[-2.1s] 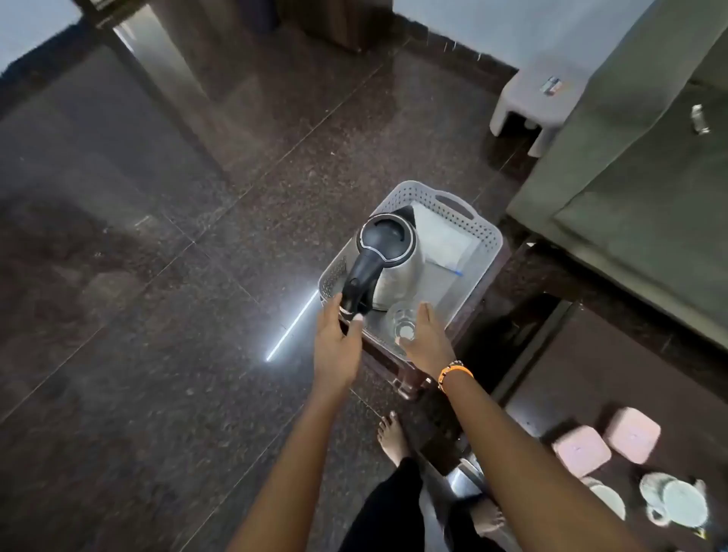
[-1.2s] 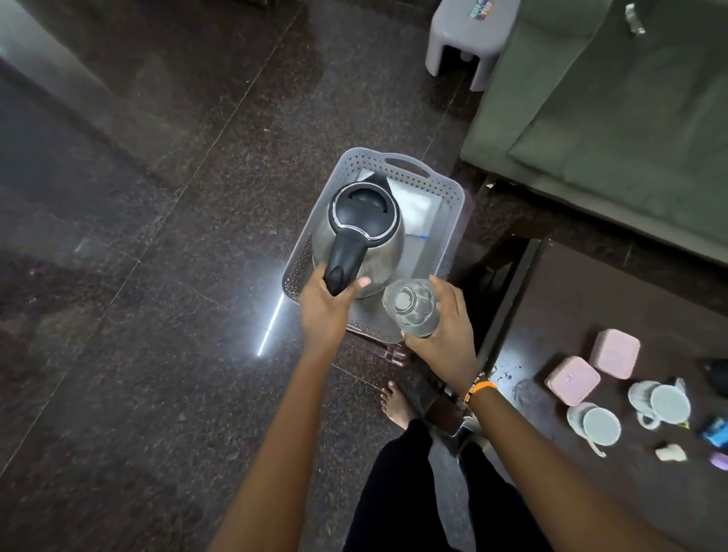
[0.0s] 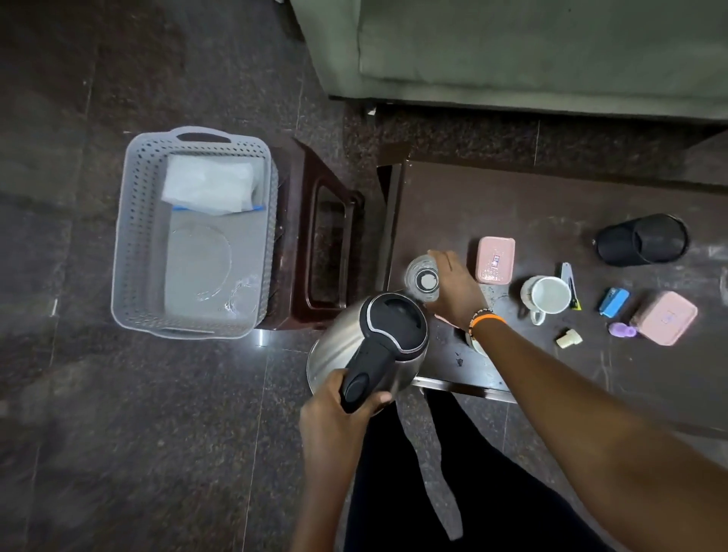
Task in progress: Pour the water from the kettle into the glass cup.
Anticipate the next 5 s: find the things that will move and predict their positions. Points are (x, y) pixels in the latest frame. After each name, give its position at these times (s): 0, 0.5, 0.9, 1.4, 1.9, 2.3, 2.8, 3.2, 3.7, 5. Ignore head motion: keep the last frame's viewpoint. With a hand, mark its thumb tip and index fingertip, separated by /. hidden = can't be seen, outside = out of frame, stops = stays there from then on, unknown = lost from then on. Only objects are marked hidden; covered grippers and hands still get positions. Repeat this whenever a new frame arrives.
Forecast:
steel electric kettle: (371, 347) (404, 349) (418, 353) (417, 346) (417, 341) (420, 340) (419, 340) (416, 348) (411, 343) (405, 342)
left hand: (387, 391)/(360, 382) (422, 383)/(394, 386) (431, 373)/(402, 379) (428, 359)/(400, 368) (429, 354)/(401, 363) (428, 349)/(404, 360) (422, 342)/(402, 358) (421, 346)/(398, 359) (418, 338)/(396, 353) (420, 340)/(390, 345)
right hand: (422, 301)/(431, 253) (445, 306)/(440, 260) (455, 309)/(443, 263) (451, 304)/(441, 263) (444, 302)/(440, 263) (444, 300)/(442, 263) stops

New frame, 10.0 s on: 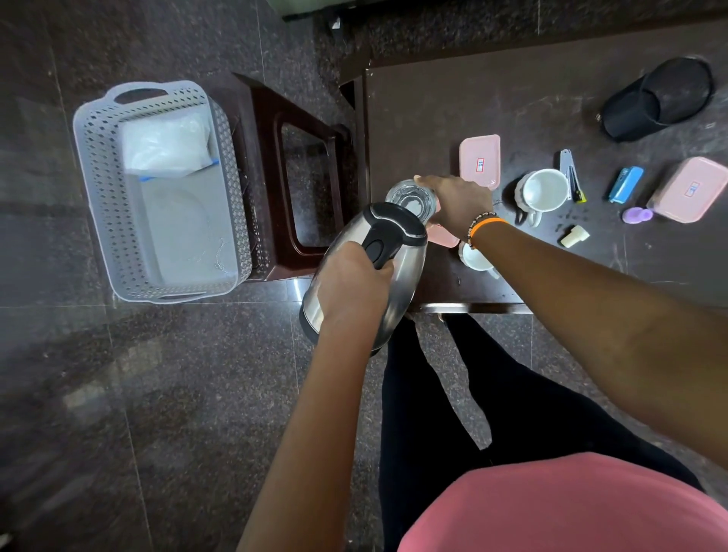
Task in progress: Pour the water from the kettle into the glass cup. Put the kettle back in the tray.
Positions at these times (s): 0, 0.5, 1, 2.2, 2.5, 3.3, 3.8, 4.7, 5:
steel electric kettle: (367, 271) (368, 270) (368, 266) (374, 274) (372, 271) (343, 273) (213, 279) (101, 226) (112, 222)
left hand: (391, 255)/(368, 263) (393, 255)/(368, 262) (395, 252)/(370, 259) (388, 264)/(364, 277) (391, 277)/(359, 293) (349, 322)/(320, 326) (202, 358)/(176, 359) (83, 276)/(75, 279) (105, 276)/(89, 276)
right hand: (423, 209)/(418, 180) (421, 208)/(419, 182) (422, 209)/(419, 182) (424, 213)/(419, 179) (426, 215)/(418, 178) (426, 224)/(417, 174) (311, 247)/(307, 236) (232, 242)/(224, 210) (237, 238)/(232, 201)

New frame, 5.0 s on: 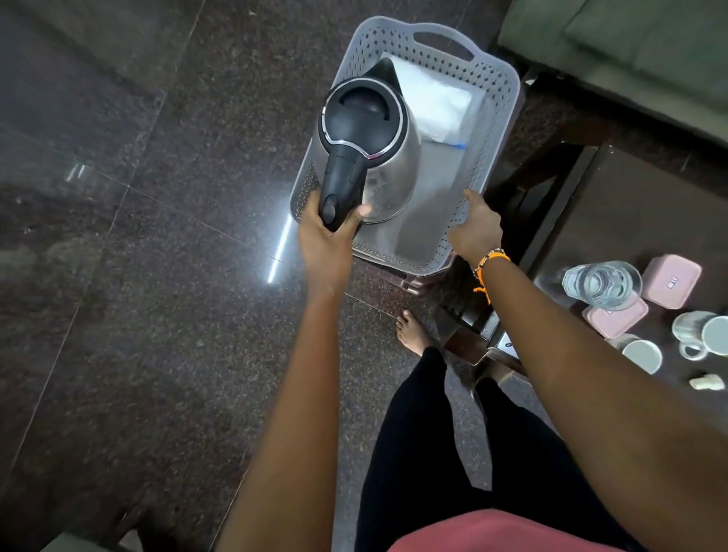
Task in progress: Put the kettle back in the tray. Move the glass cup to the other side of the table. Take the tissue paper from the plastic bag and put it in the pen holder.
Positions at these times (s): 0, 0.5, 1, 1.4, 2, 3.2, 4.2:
clear glass cup: (603, 285) (603, 285) (590, 283) (591, 279) outside outside outside
plastic zip bag with blue seal: (433, 107) (433, 107) (433, 107) (433, 107) (433, 107) (433, 107) (429, 87)
left hand: (370, 202)/(348, 191) (371, 235)/(331, 217) (566, 325)/(547, 293) (611, 328)/(607, 307) (724, 327)/(724, 311) (612, 280)/(612, 263) (459, 217)/(458, 202)
right hand: (455, 229)/(464, 191) (472, 233)/(475, 194) (588, 318)/(632, 260) (611, 309)/(629, 258) outside (650, 262)/(631, 244) (474, 133)/(460, 132)

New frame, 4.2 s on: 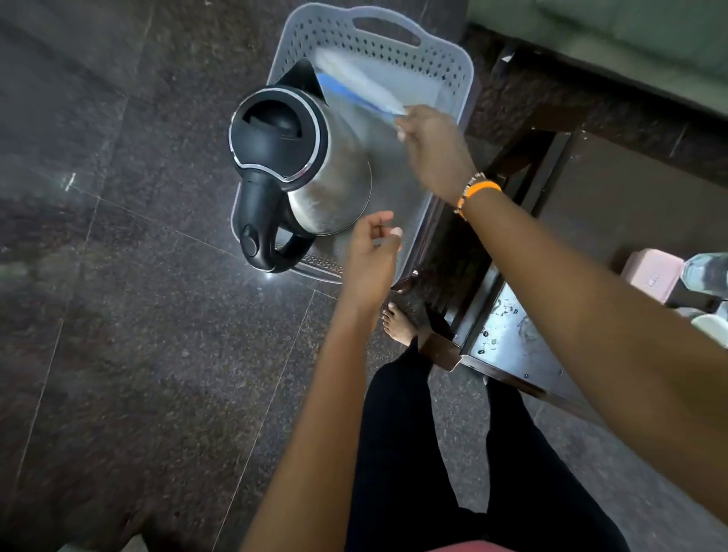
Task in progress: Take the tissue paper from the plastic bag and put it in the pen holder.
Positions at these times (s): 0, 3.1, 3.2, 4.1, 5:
plastic zip bag with blue seal: (359, 84) outside outside outside outside
left hand: (397, 231)/(396, 214) outside outside outside outside

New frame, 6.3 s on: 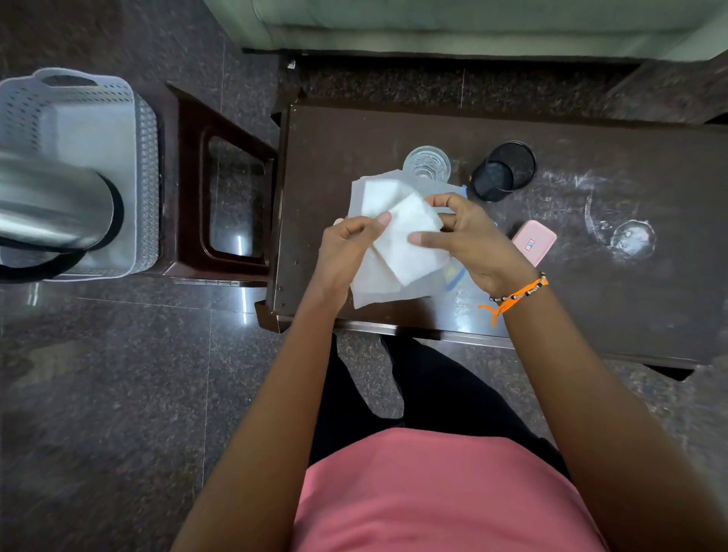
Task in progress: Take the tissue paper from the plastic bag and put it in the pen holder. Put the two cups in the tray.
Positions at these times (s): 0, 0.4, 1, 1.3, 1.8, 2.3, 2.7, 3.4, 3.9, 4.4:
plastic zip bag with blue seal: (398, 256) (423, 249) (423, 221) (426, 220) (428, 227) (412, 233) (400, 224) (361, 280) (319, 323) (285, 289)
white tissue paper: (409, 237) (447, 210) (510, 156) (506, 165) (509, 163) (478, 175) stops
black mesh pen holder: (504, 171) (504, 171) (504, 171) (504, 171) (505, 162) (480, 175) (473, 180) stops
left hand: (389, 218)/(393, 231) (409, 197)/(416, 220) (412, 215)/(411, 219) (411, 216)/(411, 221) (417, 221)/(418, 224) (391, 242)/(393, 232) (367, 237)/(355, 223) (314, 286)/(301, 254) (285, 332)/(281, 326) (266, 329)/(264, 318)
right hand: (408, 237)/(417, 206) (450, 215)/(472, 201) (529, 157)/(538, 134) (520, 174)/(522, 151) (516, 163)/(541, 141) (475, 198)/(490, 146) (482, 197)/(508, 185) (397, 265)/(406, 223) (354, 293)/(364, 292) (343, 296)/(355, 257)

